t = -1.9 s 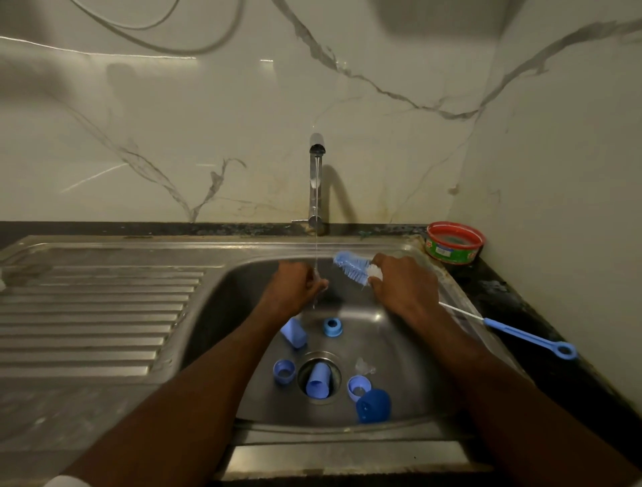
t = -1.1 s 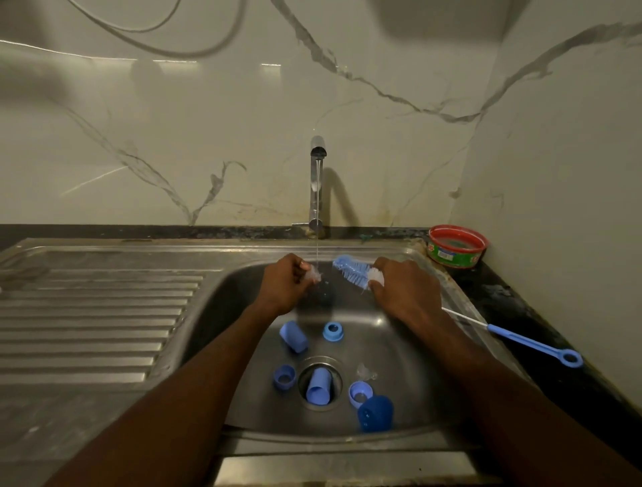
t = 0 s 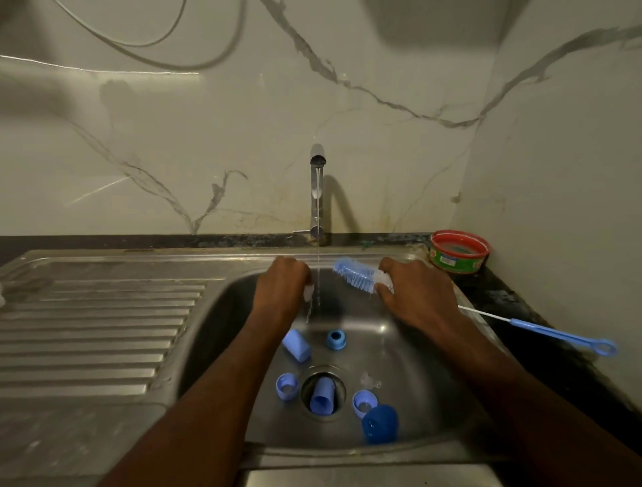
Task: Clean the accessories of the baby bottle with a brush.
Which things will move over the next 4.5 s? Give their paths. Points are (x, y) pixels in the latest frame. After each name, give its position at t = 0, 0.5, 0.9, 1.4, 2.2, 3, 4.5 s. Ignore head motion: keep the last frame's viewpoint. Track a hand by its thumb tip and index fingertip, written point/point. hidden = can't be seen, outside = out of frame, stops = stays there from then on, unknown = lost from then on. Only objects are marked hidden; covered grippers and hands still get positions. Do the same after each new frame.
blue bottle brush: (471, 310) (459, 316) (435, 322) (438, 314) (432, 314) (434, 321) (428, 324)
clear silicone bottle nipple: (308, 291) (319, 282) (328, 276) (328, 272) (322, 277) (319, 269) (316, 274)
left hand: (307, 290)/(307, 273) (317, 273)/(322, 279) (326, 273)/(333, 281) (327, 274)/(328, 284) (318, 274)/(323, 278) (316, 270)/(326, 272) (315, 265)/(324, 272)
right hand: (376, 279)/(381, 265) (363, 270)/(371, 251) (352, 289)/(358, 256) (359, 281)/(362, 256) (345, 283)/(350, 253) (349, 269)/(357, 247) (340, 271)/(346, 246)

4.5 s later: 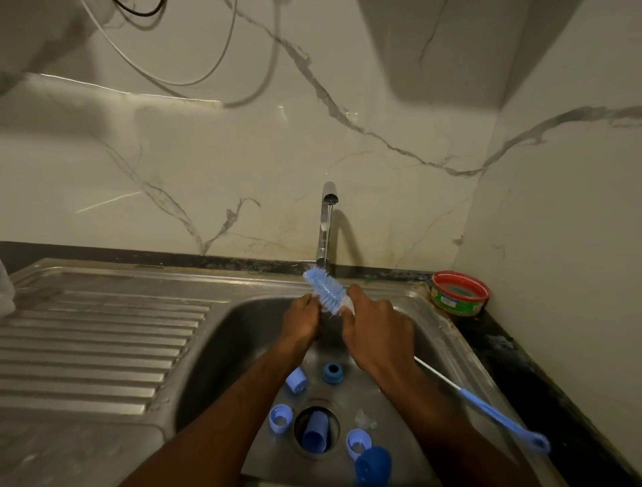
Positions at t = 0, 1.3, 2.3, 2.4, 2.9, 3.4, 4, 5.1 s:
blue bottle brush: (427, 365) (427, 361) (429, 360) (432, 352) (441, 354) (464, 360) (462, 362) (461, 328)
clear silicone bottle nipple: (319, 305) (321, 300) (323, 306) (333, 299) (324, 298) (324, 300) (326, 295) (323, 312)
left hand: (319, 296)/(327, 304) (315, 292)/(324, 302) (321, 292)/(330, 293) (325, 287)/(336, 289) (312, 290)/(327, 297) (333, 307)/(316, 294) (326, 298)/(323, 281) (325, 317)/(327, 300)
right hand: (344, 305)/(350, 280) (347, 298)/(354, 276) (352, 307)/(355, 287) (358, 301)/(363, 285) (365, 305)/(372, 285) (388, 310)/(395, 295) (383, 312)/(391, 296) (370, 317)/(373, 313)

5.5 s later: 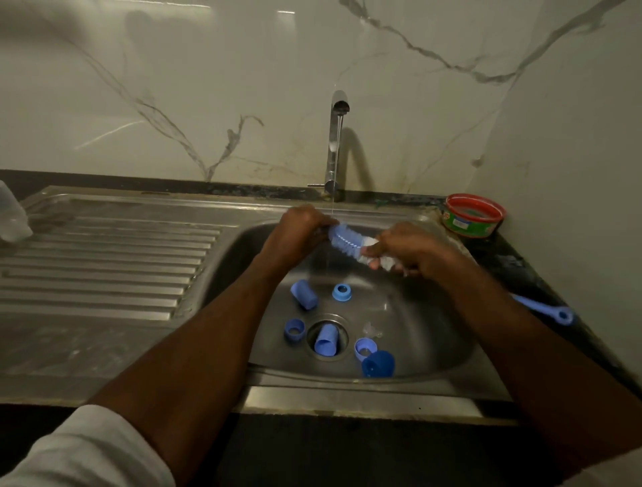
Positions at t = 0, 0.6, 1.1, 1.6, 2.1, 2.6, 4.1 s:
blue bottle brush: (446, 278) (455, 278) (459, 252) (454, 245) (455, 268) (453, 280) (479, 286)
right hand: (366, 244)/(376, 247) (374, 238)/(379, 245) (373, 250)/(376, 231) (362, 257)/(361, 221) (371, 224)/(375, 244) (366, 232)/(368, 239) (388, 235)/(401, 244)

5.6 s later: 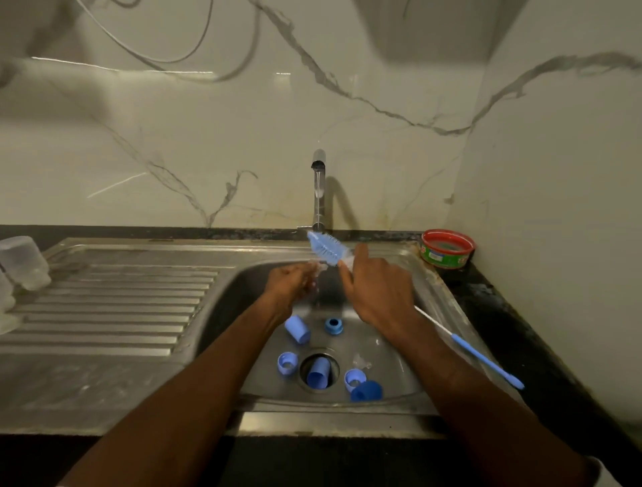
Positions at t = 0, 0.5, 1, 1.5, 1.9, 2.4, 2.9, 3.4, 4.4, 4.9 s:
blue bottle brush: (423, 313) (416, 311) (437, 320) (433, 310) (431, 310) (431, 276) (440, 295) (435, 287) (443, 305) (428, 308)
clear silicone bottle nipple: (318, 267) (322, 265) (313, 256) (318, 259) (319, 276) (313, 264) (324, 276) (320, 271) (307, 307) (287, 262)
left hand: (316, 266)/(317, 270) (319, 260)/(327, 263) (314, 260)/(318, 263) (319, 260)/(315, 265) (324, 275)/(314, 266) (315, 268)/(317, 255) (327, 282)/(330, 270) (322, 276)/(322, 264) (309, 302)/(304, 292) (293, 266)/(286, 257)
right hand: (342, 260)/(358, 247) (348, 269)/(358, 262) (372, 271)/(384, 269) (363, 263)/(379, 263) (358, 265)/(373, 265) (344, 275)/(353, 261) (352, 274)/(366, 287) (349, 269)/(369, 272) (355, 288)/(369, 284) (349, 268)/(362, 273)

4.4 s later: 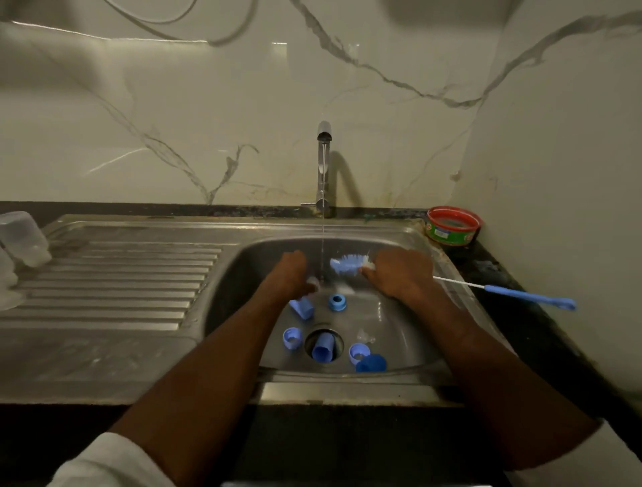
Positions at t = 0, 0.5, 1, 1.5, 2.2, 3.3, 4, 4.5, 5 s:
blue bottle brush: (449, 281) (436, 284) (429, 291) (233, 267) (198, 271) (429, 301) (432, 305) (428, 307) (426, 306)
clear silicone bottle nipple: (311, 284) (293, 237) (295, 276) (64, 258) hidden (41, 279) stops
clear silicone bottle nipple: (365, 336) (365, 336) (365, 336) (365, 336) (365, 336) (365, 336) (351, 313) (323, 253) (322, 245)
left hand: (313, 279)/(308, 269) (298, 242)/(292, 233) (300, 281)/(289, 284) (62, 260)/(59, 244) (29, 276)/(13, 259) (325, 324)/(333, 314) (345, 304)/(342, 306) (317, 250)/(320, 251) (322, 245)/(328, 247)
right hand: (361, 265)/(375, 261) (356, 244)/(369, 249) (345, 262)/(359, 268) (111, 236)/(148, 237) (90, 255)/(129, 255) (365, 289)/(368, 291) (366, 274)/(374, 273) (358, 272)/(368, 274) (354, 274)/(365, 278)

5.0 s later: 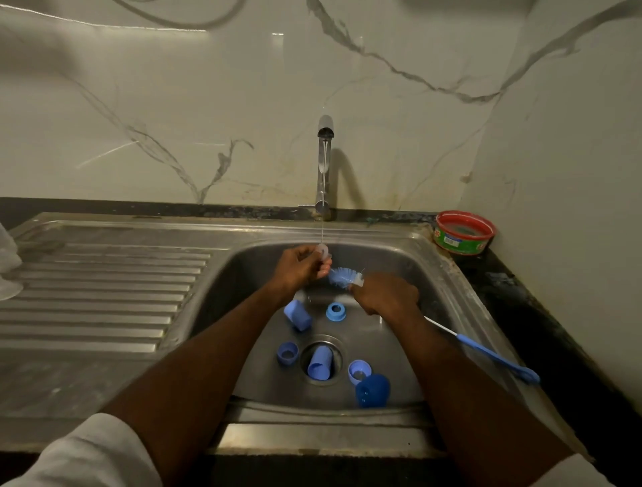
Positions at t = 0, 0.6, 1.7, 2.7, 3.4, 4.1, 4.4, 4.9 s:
blue bottle brush: (434, 322) (430, 319) (409, 297) (418, 287) (416, 296) (426, 291) (419, 299) (416, 294)
clear silicone bottle nipple: (321, 252) (318, 258) (328, 239) (316, 231) (331, 245) (336, 236) (325, 241) (333, 244)
left hand: (321, 253)/(327, 254) (328, 255)/(330, 267) (330, 236)/(333, 235) (313, 232)/(324, 237) (330, 241)/(345, 244) (336, 234)/(344, 238) (317, 236)/(329, 236) (332, 233)/(341, 238)
right hand: (355, 285)/(368, 288) (353, 284)/(367, 284) (342, 243)/(350, 240) (350, 232)/(359, 233) (338, 241)/(350, 243) (362, 224)/(374, 232) (341, 233)/(353, 242) (348, 236)/(359, 242)

